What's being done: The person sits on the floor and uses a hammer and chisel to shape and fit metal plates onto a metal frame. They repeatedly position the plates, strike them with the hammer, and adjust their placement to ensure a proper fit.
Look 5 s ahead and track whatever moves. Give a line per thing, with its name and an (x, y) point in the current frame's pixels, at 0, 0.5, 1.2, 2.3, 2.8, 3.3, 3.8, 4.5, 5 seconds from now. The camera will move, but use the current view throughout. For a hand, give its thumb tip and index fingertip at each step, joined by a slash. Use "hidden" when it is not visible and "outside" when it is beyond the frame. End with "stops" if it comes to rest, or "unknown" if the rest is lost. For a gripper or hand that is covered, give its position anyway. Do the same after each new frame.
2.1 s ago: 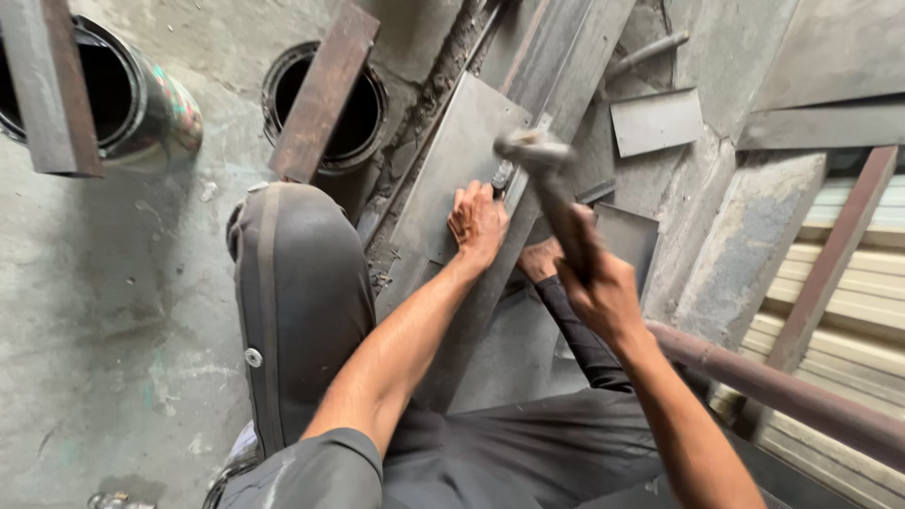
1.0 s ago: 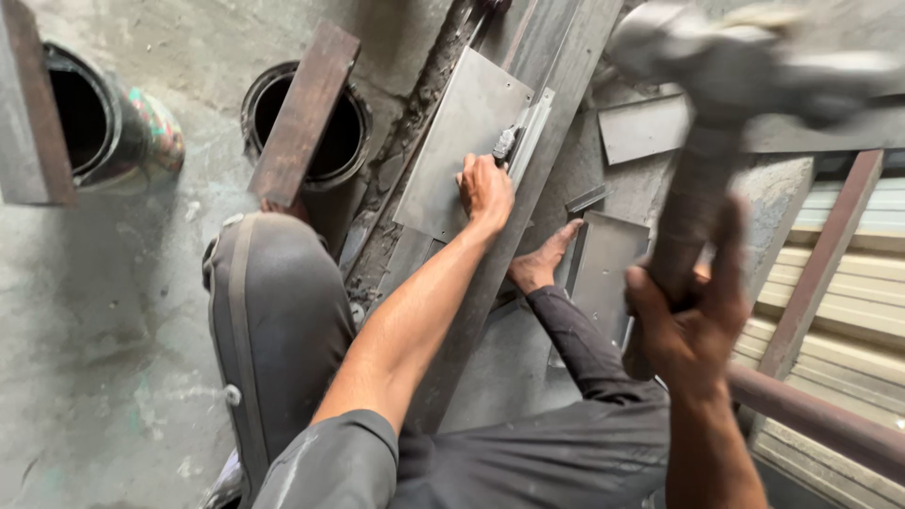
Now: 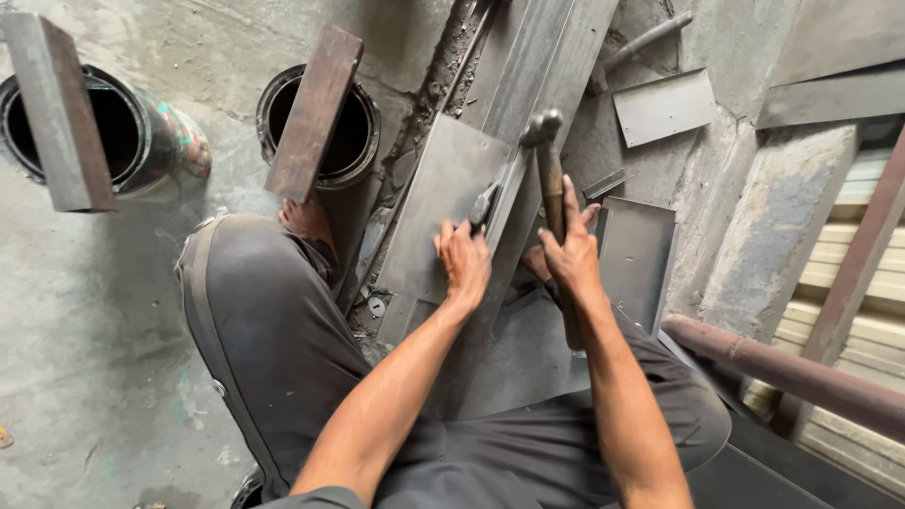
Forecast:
ball-peen hammer: (554, 205) (565, 204) (580, 261) (518, 279) stops
short steel chisel: (484, 206) (485, 175) (491, 184) (512, 303) hidden hidden hidden hidden hidden
steel plate with a folded edge: (447, 209) (434, 217) (432, 224) (443, 226) (451, 221) (426, 223) (472, 208) (461, 198) (453, 194)
left hand: (480, 233)/(474, 234) (485, 196)/(478, 198) (486, 209)/(477, 209) (452, 246)/(498, 158) (485, 273)/(546, 193) (394, 201)/(381, 204) (423, 164)/(439, 154) (438, 202)/(432, 171) (416, 204)/(412, 184)
right hand: (540, 229)/(572, 175) (553, 242)/(584, 184) (525, 275)/(544, 223) (505, 293)/(516, 295) (549, 254)/(541, 243) (484, 257)/(490, 251) (559, 258)/(525, 235) (490, 246)/(502, 222) (481, 231)/(492, 212)

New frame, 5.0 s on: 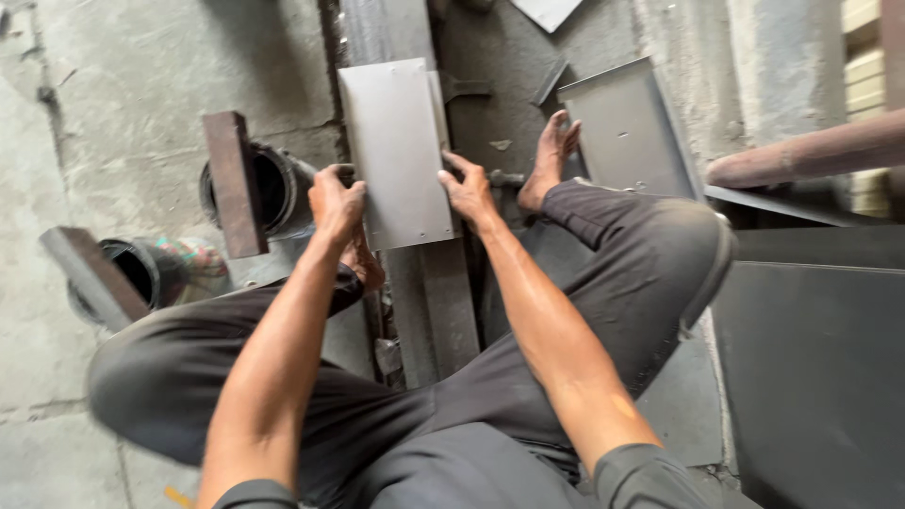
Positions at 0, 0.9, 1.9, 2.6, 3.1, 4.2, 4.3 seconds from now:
steel plate with a folded edge: (399, 153) (394, 137) (411, 142) (407, 129) (408, 157) (401, 140) (400, 143)
left hand: (359, 181)/(351, 166) (419, 151)/(428, 107) (453, 178)/(448, 109) (447, 191)/(436, 99) (446, 201)/(446, 116) (443, 202)/(439, 115) (444, 204)/(440, 119)
right hand: (440, 171)/(444, 147) (441, 162)/(444, 126) (521, 263)/(532, 250) (521, 258)/(525, 237) (528, 333)/(541, 331) (523, 235)/(541, 227) (518, 223)/(531, 212)

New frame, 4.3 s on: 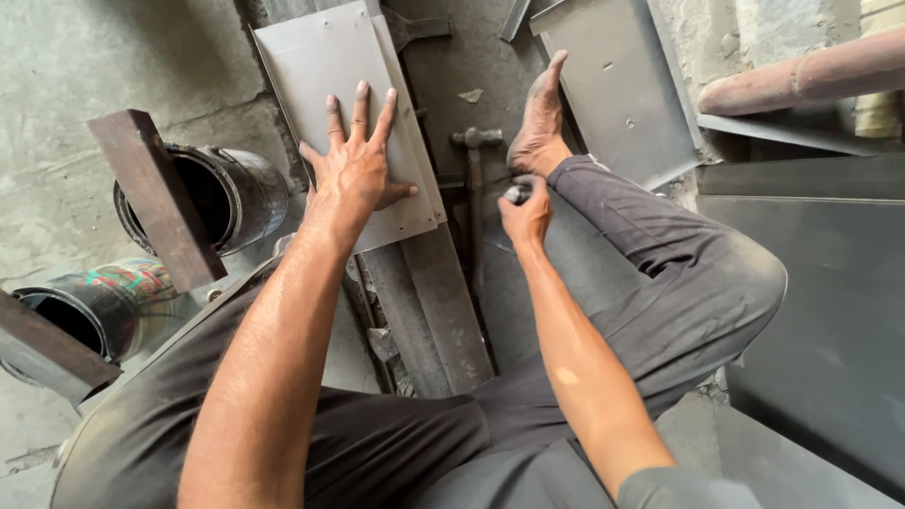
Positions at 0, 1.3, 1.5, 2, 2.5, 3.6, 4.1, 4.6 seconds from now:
ball-peen hammer: (475, 194) (492, 185) (535, 198) (557, 243) (657, 226) (509, 182) (488, 140) (514, 74)
short steel chisel: (518, 194) (438, 169) (436, 165) (446, 167) (447, 169) (433, 115) (409, 74) (403, 52)
steel plate with a folded edge: (351, 127) (356, 116) (353, 116) (368, 123) (363, 115) (362, 113) (356, 120) (366, 143)
left hand: (418, 198)/(395, 91) (448, 205)/(443, 132) (447, 201)/(437, 129) (458, 203)/(443, 134) (458, 205)/(443, 138) (440, 146)/(422, 67) (429, 114)/(399, 39) (417, 87)/(390, 16)
right hand: (505, 193)/(518, 177) (479, 190)/(496, 181) (529, 229)/(524, 215) (545, 310)/(595, 231) (571, 309)/(629, 261) (496, 224)/(515, 160) (487, 174)/(503, 111) (491, 131)/(508, 84)

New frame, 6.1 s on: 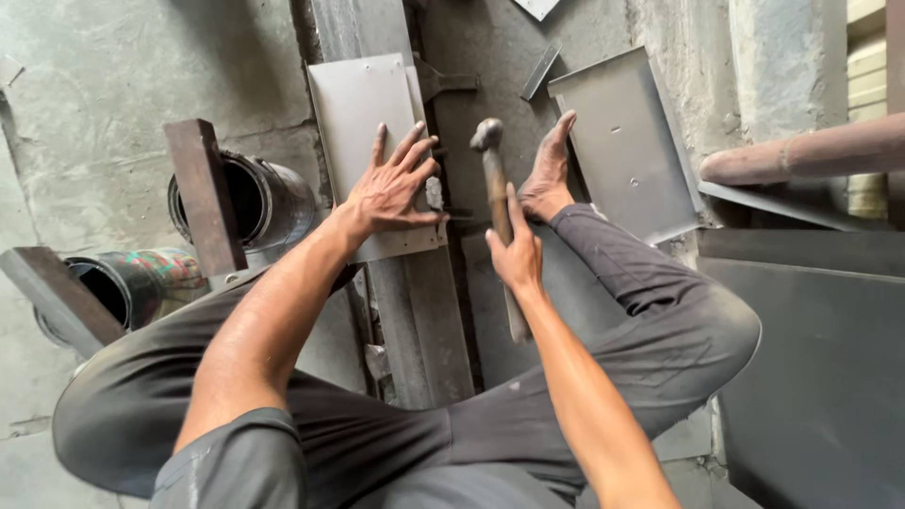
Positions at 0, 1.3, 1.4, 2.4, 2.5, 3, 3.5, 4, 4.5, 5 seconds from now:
ball-peen hammer: (499, 208) (499, 167) stops
steel plate with a folded edge: (376, 156) (338, 148) (343, 152) outside (258, 8) (298, 43) (385, 155) (306, 64) (315, 46) (326, 50)
left hand: (442, 226)/(430, 167) (264, 162)/(251, 131) (268, 187)/(247, 149) (220, 23)/outside (231, 27)/outside (269, 66)/(232, 16) (365, 185)/(337, 162) (273, 82)/(264, 74) (320, 69)/(295, 66) (335, 69)/(295, 68)
right hand: (491, 241)/(513, 192) (404, 217)/(399, 176) (408, 236)/(401, 182) (472, 80)/(478, 83) (465, 49)/(463, 56) outside outside/(535, 13) (474, 126)/(478, 113) (437, 74)/(443, 67) (425, 78)/(430, 69)

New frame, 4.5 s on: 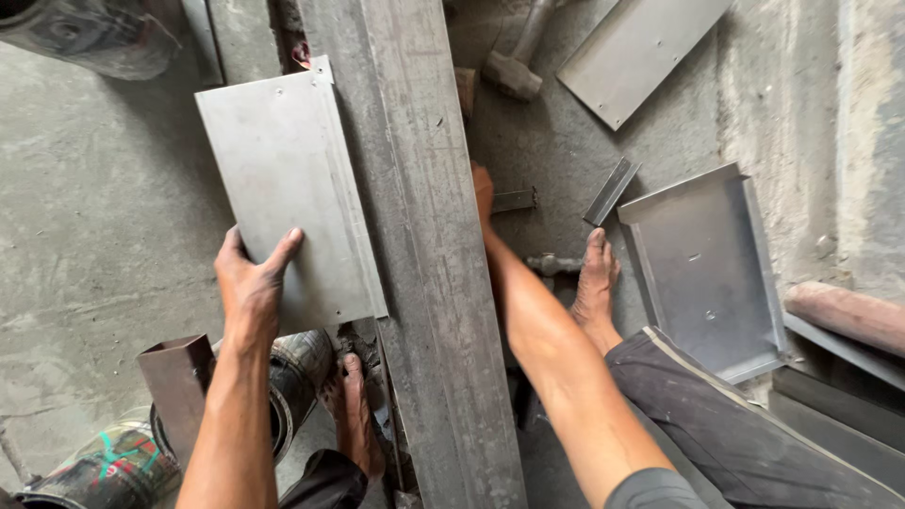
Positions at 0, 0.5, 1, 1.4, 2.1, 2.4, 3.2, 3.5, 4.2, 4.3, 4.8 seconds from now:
steel plate with a folded edge: (291, 201) (307, 207) (306, 209) (319, 178) (330, 166) (337, 169) (326, 172) (326, 171) (336, 171) (333, 165) (340, 161)
wooden mallet: (465, 102) (519, 111) (581, 122) (583, 253) (398, 420) (379, 396) (378, 372) (352, 312) (454, 195) (326, 154) (400, 134)
left hand: (301, 236)/(266, 223) (320, 237)/(265, 227) (319, 238)/(260, 228) (331, 216)/(274, 212) (349, 209)/(286, 209) (351, 209)/(290, 206) (351, 206)/(283, 201) (350, 207)/(283, 202) (351, 214)/(288, 209) stops
right hand: (436, 184)/(441, 170) (422, 190)/(427, 175) (559, 138)/(556, 143) (608, 239)/(572, 241) (506, 364)/(482, 349) (447, 381)/(435, 378) (436, 357)/(430, 367) (425, 321)/(421, 335) (466, 211)/(457, 232) (413, 210)/(420, 223) (433, 178)/(444, 204)

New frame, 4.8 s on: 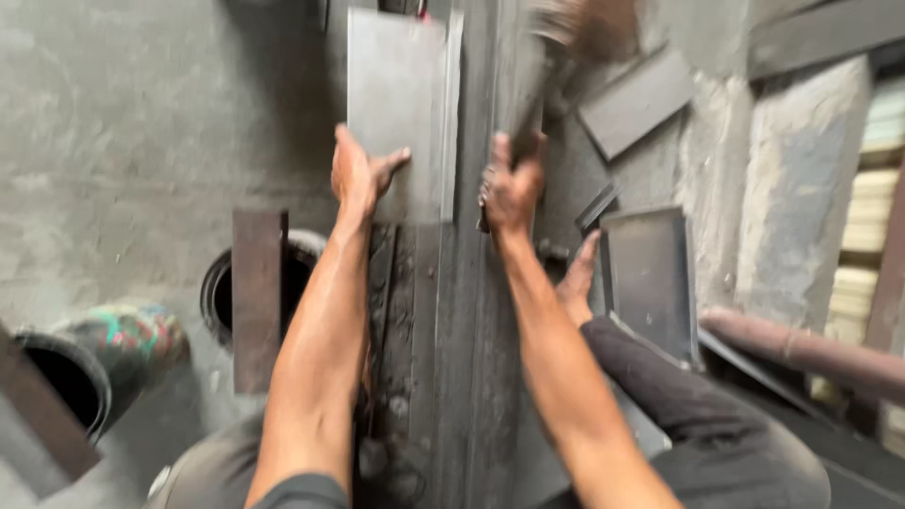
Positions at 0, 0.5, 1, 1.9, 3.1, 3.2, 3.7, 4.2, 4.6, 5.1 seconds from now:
steel plate with a folded edge: (403, 116) (403, 116) (398, 112) (397, 113) (403, 100) stops
wooden mallet: (554, 64) (585, 91) (527, 135) (555, 204) (534, 115) (487, 96) (480, 19) (523, 15) (485, 59) (476, 121)
left hand: (403, 159)/(344, 145) (404, 150)/(345, 134) (407, 145)/(348, 129) (405, 142)/(347, 129) (405, 141)/(345, 123) stops
right hand: (503, 131)/(496, 160) (518, 173)/(512, 174) (492, 211)/(492, 226) (503, 271)/(493, 297) (489, 196)/(483, 205) (471, 176)/(475, 198) (467, 102)/(481, 130) (503, 107)/(503, 111) (488, 142)/(513, 141) (481, 195)/(499, 192)

